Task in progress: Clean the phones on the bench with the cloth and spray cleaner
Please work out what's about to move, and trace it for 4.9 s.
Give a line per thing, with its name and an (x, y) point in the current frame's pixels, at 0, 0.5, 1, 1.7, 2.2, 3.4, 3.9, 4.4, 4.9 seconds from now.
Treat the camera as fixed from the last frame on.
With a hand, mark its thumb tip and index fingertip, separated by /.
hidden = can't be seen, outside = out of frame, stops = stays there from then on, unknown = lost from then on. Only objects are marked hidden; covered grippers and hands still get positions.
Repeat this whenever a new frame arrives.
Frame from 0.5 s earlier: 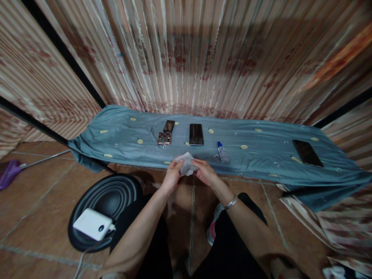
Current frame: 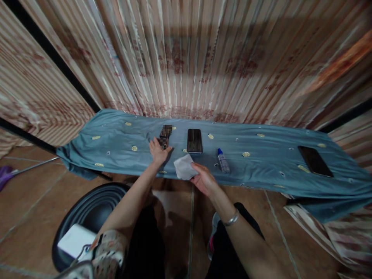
small white cleaning cloth: (184, 167) (188, 166) (174, 175) (192, 237) (199, 225) (181, 171) (185, 169) (187, 171) (181, 175)
brown checkered flip phone: (162, 143) (161, 146) (181, 204) outside (183, 273) (180, 186) (185, 184) (185, 186) (180, 189)
left hand: (171, 148)/(155, 137) (168, 153)/(155, 140) (186, 213)/(168, 181) outside/(171, 221) (187, 253)/(176, 217) (173, 170)/(190, 167) (178, 175)/(188, 170) (180, 174)/(186, 168) (174, 173)/(185, 171)
right hand: (190, 164)/(188, 164) (193, 162)/(191, 163) (183, 178)/(182, 180) (196, 267)/(192, 234) (197, 242)/(199, 225) (178, 197)/(178, 175) (191, 178)/(185, 168) (193, 182)/(185, 171) (187, 190)/(178, 180)

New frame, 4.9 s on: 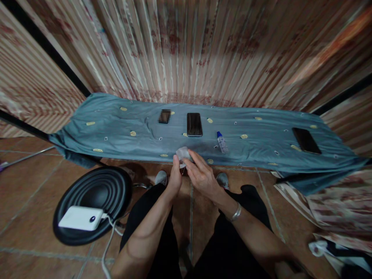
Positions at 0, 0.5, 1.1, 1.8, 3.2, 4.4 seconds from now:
small white cleaning cloth: (183, 154) (185, 152) (193, 147) (190, 149) (182, 165) (181, 169)
brown checkered flip phone: (183, 167) (187, 167) (187, 162) (182, 159) (185, 163) (184, 160)
left hand: (175, 155)/(186, 152) (180, 156)/(187, 152) (179, 155)/(189, 151) (173, 153)/(181, 150) (182, 159)/(185, 158) (174, 156)/(183, 157)
right hand: (189, 168)/(180, 159) (192, 163)/(185, 149) (196, 154)/(190, 150) (194, 158)/(188, 149) (187, 167)/(180, 161) (186, 169)/(178, 166)

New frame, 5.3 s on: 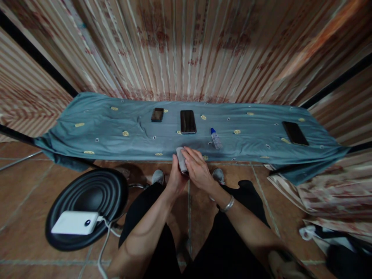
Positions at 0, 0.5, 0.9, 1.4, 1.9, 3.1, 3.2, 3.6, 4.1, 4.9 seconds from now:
small white cleaning cloth: (181, 159) (179, 168) (187, 159) (191, 160) (193, 161) (185, 164) (184, 165) (180, 165) (175, 165) (180, 162)
brown checkered flip phone: (184, 164) (180, 158) (185, 167) (186, 165) (186, 164) (178, 159) (178, 159) (172, 158) (177, 163) (177, 160)
left hand: (175, 156)/(187, 152) (171, 151)/(186, 152) (181, 155)/(189, 155) (183, 157)/(185, 153) (181, 155)/(182, 149) (173, 152)/(177, 148) (170, 151)/(176, 148) (166, 153)/(169, 152) (176, 155)/(177, 159) (174, 154)/(174, 150)
right hand: (187, 162)/(179, 152) (184, 170)/(176, 164) (191, 158)/(183, 153) (195, 157)/(187, 154) (196, 157)/(188, 154) (186, 163)/(183, 170) (185, 165)/(183, 172) (186, 168)/(179, 157) (181, 169)/(174, 157) (180, 164)/(175, 163)

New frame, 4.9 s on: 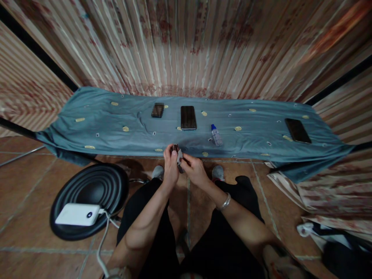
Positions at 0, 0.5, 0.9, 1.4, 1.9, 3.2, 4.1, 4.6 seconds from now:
small white cleaning cloth: (180, 157) (186, 154) (183, 155) (175, 154) (177, 159) (177, 161) (170, 164) (174, 162)
brown checkered flip phone: (177, 156) (184, 154) (178, 157) (174, 163) (170, 153) (170, 155) (173, 155) (169, 154)
left hand: (173, 150)/(174, 145) (187, 158)/(184, 147) (173, 149)/(179, 146) (169, 148)/(179, 148) (157, 145)/(169, 144) (157, 146)/(171, 146) (161, 150)/(174, 150) (153, 146)/(168, 146)
right hand: (180, 160)/(174, 159) (187, 154)/(184, 160) (184, 160)/(178, 152) (181, 160)/(173, 149) (181, 163)/(175, 153) (182, 164)/(173, 158) (175, 168)/(166, 159) (179, 165)/(170, 157)

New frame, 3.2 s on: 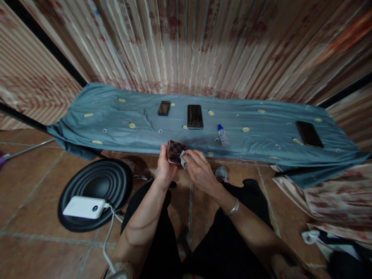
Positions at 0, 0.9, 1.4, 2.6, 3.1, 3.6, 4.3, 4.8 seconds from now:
small white cleaning cloth: (183, 160) (176, 162) (181, 160) (184, 150) (190, 153) (186, 156) (207, 149) (202, 153)
brown checkered flip phone: (176, 153) (179, 153) (175, 153) (179, 156) (179, 153) (173, 149) (191, 151) (195, 162)
left hand: (163, 143)/(178, 144) (167, 148)/(181, 148) (159, 144)/(174, 144) (172, 144)/(181, 144) (170, 144)/(178, 143) (165, 141)/(172, 139) (192, 161)/(180, 139) (198, 174)/(193, 151)
right hand: (188, 163)/(179, 157) (181, 167)/(172, 157) (185, 164)/(176, 156) (189, 157)/(181, 146) (189, 154)/(184, 145) (181, 159)/(180, 151) (204, 149)/(202, 146) (201, 155)/(195, 152)

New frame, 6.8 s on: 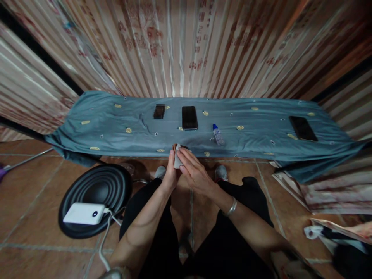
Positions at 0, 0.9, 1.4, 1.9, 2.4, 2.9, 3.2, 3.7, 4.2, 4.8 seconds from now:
small white cleaning cloth: (177, 157) (176, 161) (177, 160) (182, 160) (188, 158) (199, 160) (203, 161) (200, 159) (200, 159) (188, 162)
brown checkered flip phone: (177, 156) (177, 153) (173, 152) (178, 152) (183, 152) (188, 159) (193, 163) (193, 163) (188, 158) (183, 154)
right hand: (182, 167)/(175, 151) (181, 165)/(173, 156) (181, 165)/(174, 156) (183, 159)/(180, 150) (187, 153)/(184, 146) (194, 154)/(192, 150) (196, 155)/(193, 153) (196, 152)/(193, 151) (195, 154)/(191, 152) (189, 159)/(185, 155)

